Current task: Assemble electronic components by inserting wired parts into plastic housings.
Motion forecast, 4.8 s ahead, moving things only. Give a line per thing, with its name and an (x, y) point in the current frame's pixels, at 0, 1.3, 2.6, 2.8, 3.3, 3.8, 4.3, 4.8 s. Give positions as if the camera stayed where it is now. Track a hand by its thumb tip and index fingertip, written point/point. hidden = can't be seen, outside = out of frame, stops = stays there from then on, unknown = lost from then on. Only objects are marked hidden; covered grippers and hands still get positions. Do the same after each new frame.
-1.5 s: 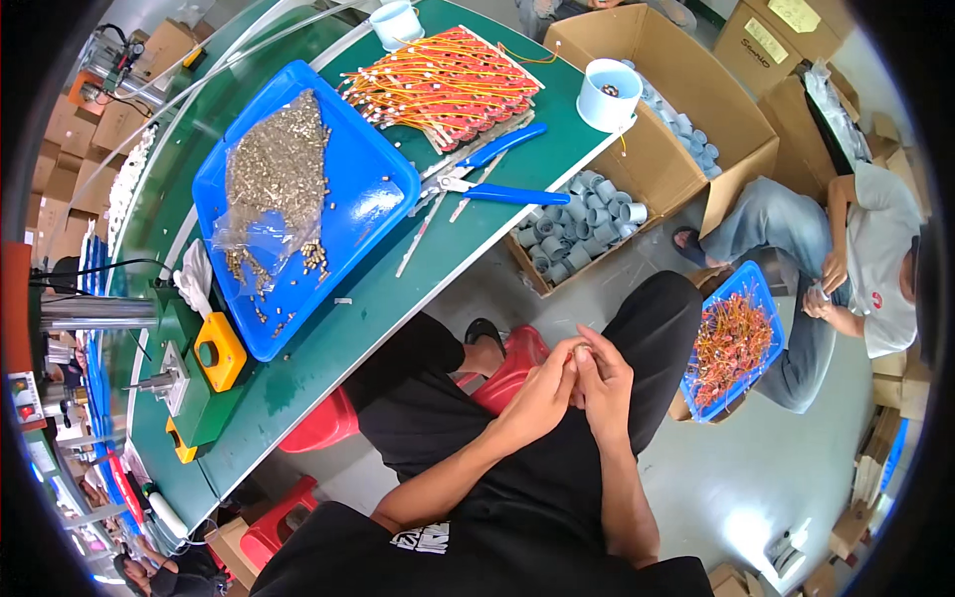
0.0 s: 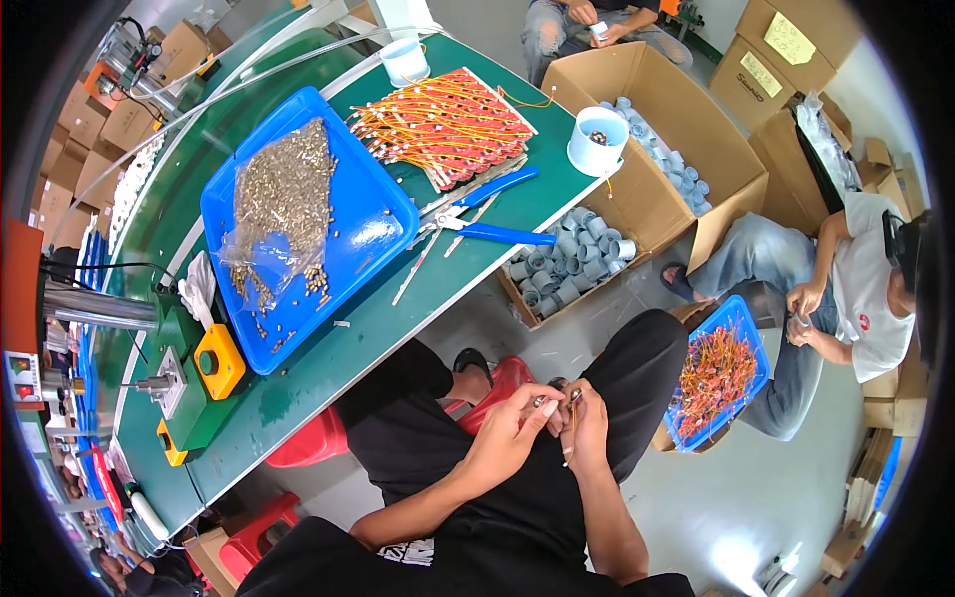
light blue housing with orange wire fitted: (597, 142) (586, 133) (611, 220) (609, 233) (592, 236) (594, 250) (615, 302) (621, 317)
left hand: (555, 407)/(558, 393) (601, 164)/(589, 103) (583, 201)/(573, 154) (534, 184)/(598, 180) (543, 202)/(573, 180) (621, 292)/(542, 192) (629, 339)/(598, 279) (624, 350)/(603, 292)
right hand: (586, 385)/(564, 398) (715, 386)/(711, 384) (710, 386)/(719, 378) (717, 391)/(722, 382) (707, 387)/(719, 379) (702, 391)/(710, 383) (711, 389)/(725, 382) (713, 391)/(718, 384)

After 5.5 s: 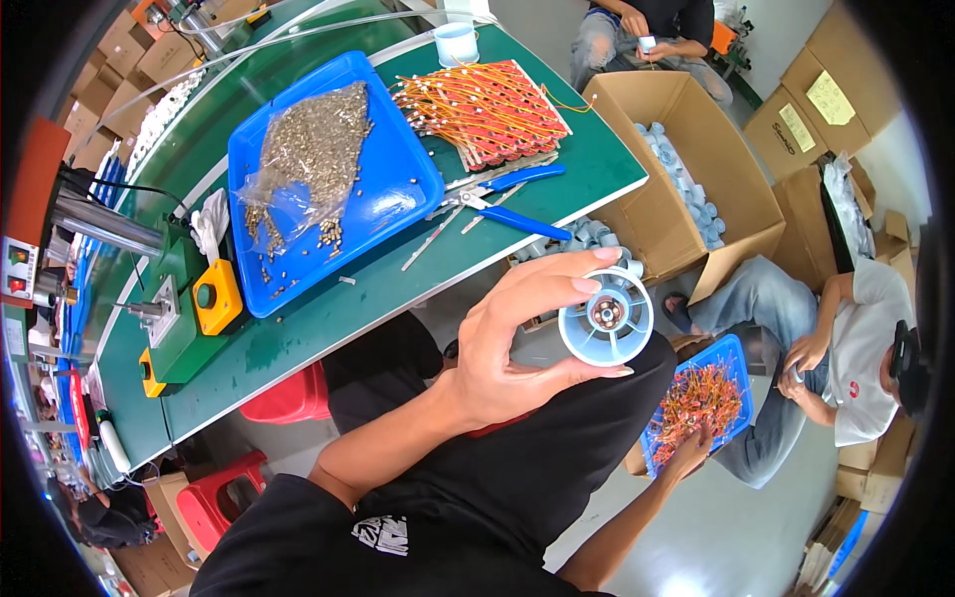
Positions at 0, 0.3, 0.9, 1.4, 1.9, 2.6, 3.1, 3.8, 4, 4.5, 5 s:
light blue housing with orange wire fitted: (606, 315) (582, 305) (579, 328) (581, 379) (576, 28) (501, 50) stops
loose orange wire with red disc: (569, 104) (569, 104) (569, 104) (569, 104) (569, 104) (558, 89) (591, 96) (532, 219) (519, 248) (624, 164) (539, 77)
left hand: (616, 369)/(587, 283) (585, 337)/(575, 274) (591, 345)/(585, 276) (585, 399)/(593, 308) (519, 277)/(526, 258) (507, 270)/(514, 254) (499, 275)/(507, 261) (519, 239)/(522, 203) (527, 275)/(515, 212) (486, 270)/(493, 256) (477, 263)/(490, 262)
right hand: (697, 433)/(704, 423) (696, 428)/(701, 419) (647, 405)/(655, 387) (574, 396)/(627, 346) (570, 53)/(596, 22) (563, 115)/(562, 98) (596, 114)/(598, 117) (543, 254)/(547, 232) (538, 290)/(529, 238) (613, 182)/(612, 175) (542, 83)/(541, 77)

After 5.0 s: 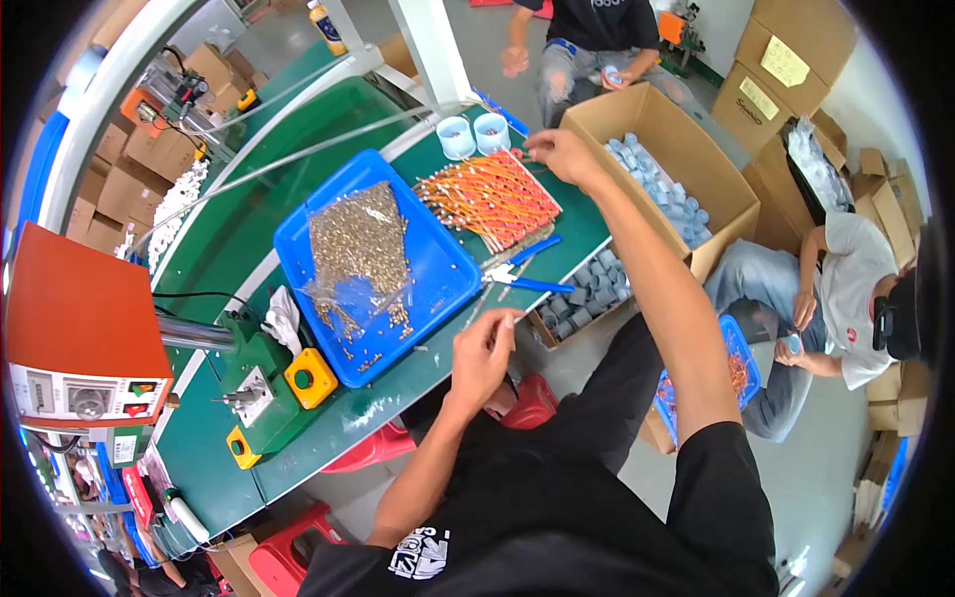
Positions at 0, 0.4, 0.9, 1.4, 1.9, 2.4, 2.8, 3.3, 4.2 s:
blue-handled cutting pliers: (521, 272) (521, 272) (521, 272) (521, 272) (538, 273) (580, 206) (566, 195) (570, 208) (570, 208)
bunch of thin pale circuit board strips: (491, 287) (491, 287) (491, 287) (491, 287) (491, 287) (524, 254) (529, 261) (507, 285) (517, 283)
left hand: (509, 318)/(517, 314) (712, 535)/(708, 523) (681, 543)/(685, 536) (508, 358)/(507, 341) (528, 325)/(509, 283) (549, 301)/(507, 259) (540, 307)/(513, 264) (546, 373)/(554, 359) (548, 364)/(557, 359)
right hand: (525, 153)/(523, 145) (638, 199)/(643, 176) (625, 374)/(630, 356) (571, 318)/(568, 275) (569, 289)/(553, 243) (585, 233)/(605, 188) (568, 218)/(588, 182) (511, 320)/(495, 269) (498, 345)/(486, 290)

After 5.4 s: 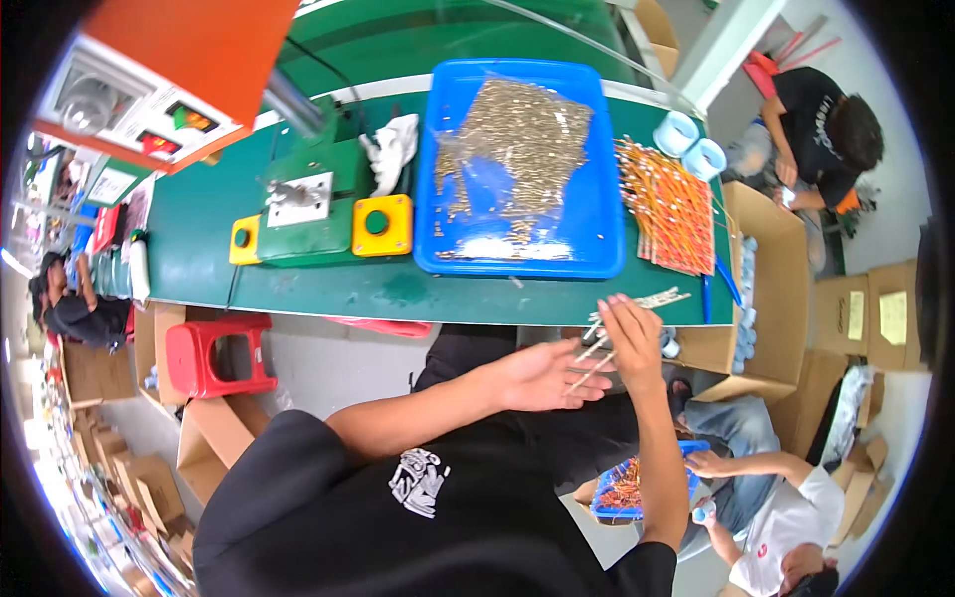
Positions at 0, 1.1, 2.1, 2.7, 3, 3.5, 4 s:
bunch of thin pale circuit board strips: (619, 324) (614, 321) (605, 329) (608, 360) (623, 391) (642, 425) (755, 400)
left hand: (581, 339)/(610, 368) (585, 320)/(614, 333) (576, 315)/(597, 329) (566, 323)/(585, 337) (582, 372)/(597, 364) (607, 440)/(639, 406) (598, 417)/(604, 418)
right hand: (610, 332)/(605, 307) (624, 336)/(620, 293) (601, 328)/(602, 319) (619, 357)/(621, 348) (626, 385)/(608, 375) (641, 425)/(624, 417) (767, 406)/(768, 398)

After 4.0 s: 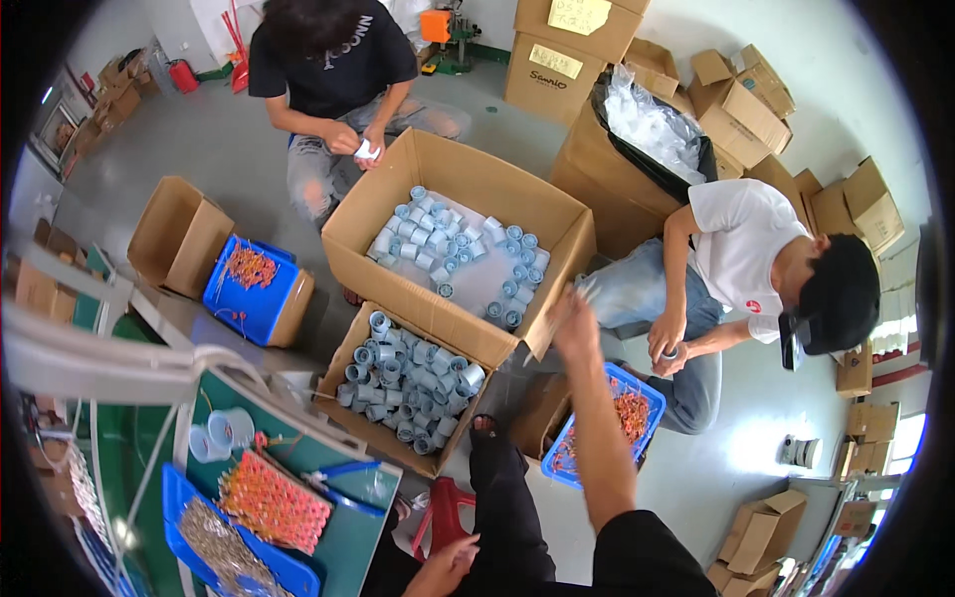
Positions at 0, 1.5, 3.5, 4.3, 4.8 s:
left hand: (469, 554)/(477, 540) (355, 533)/(325, 523) (352, 531)/(321, 519) (364, 507)/(333, 494) (393, 487)/(375, 473)
right hand: (581, 290)/(571, 290) (563, 479)/(567, 465) (484, 333)/(479, 304) (505, 332)/(505, 309) (509, 316)/(515, 300)

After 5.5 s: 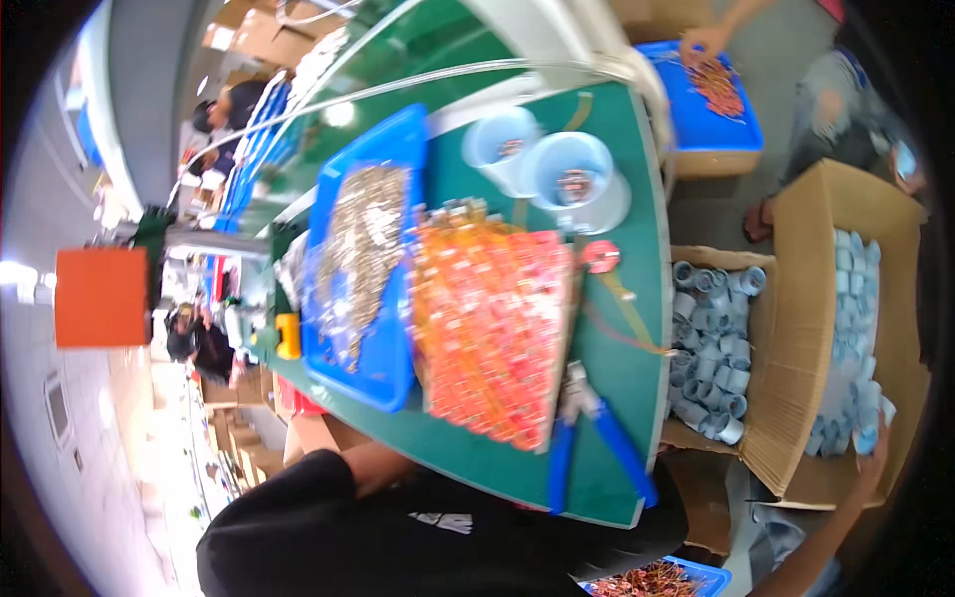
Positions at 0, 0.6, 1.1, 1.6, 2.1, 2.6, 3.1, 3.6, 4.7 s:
empty light blue plastic housing: hidden outside (337, 493) (377, 484) (409, 449) (407, 438) stops
empty light blue plastic housing: hidden (627, 564) (334, 461) (359, 460) (345, 459) (347, 476) (444, 490) (443, 481) (443, 481)
empty light blue plastic housing: hidden outside (391, 497) (396, 483) (384, 485) (379, 488) (335, 482) (366, 510) (496, 501)
left hand: (550, 404)/(556, 380) (443, 523)/(482, 513) (388, 453)/(426, 432) (388, 458)/(412, 441) (375, 446)/(412, 446) (375, 458)/(419, 476) (300, 459)/(380, 462) (330, 503)/(419, 501) (501, 491)/(516, 501)
right hand: (866, 411)/(866, 400) outside/(743, 595) (374, 483)/(375, 493) (397, 481)/(427, 477) (456, 452)/(463, 455) (424, 501)/(385, 464) (501, 468)/(560, 496) (527, 524)/(539, 520) (638, 553)/(633, 558)

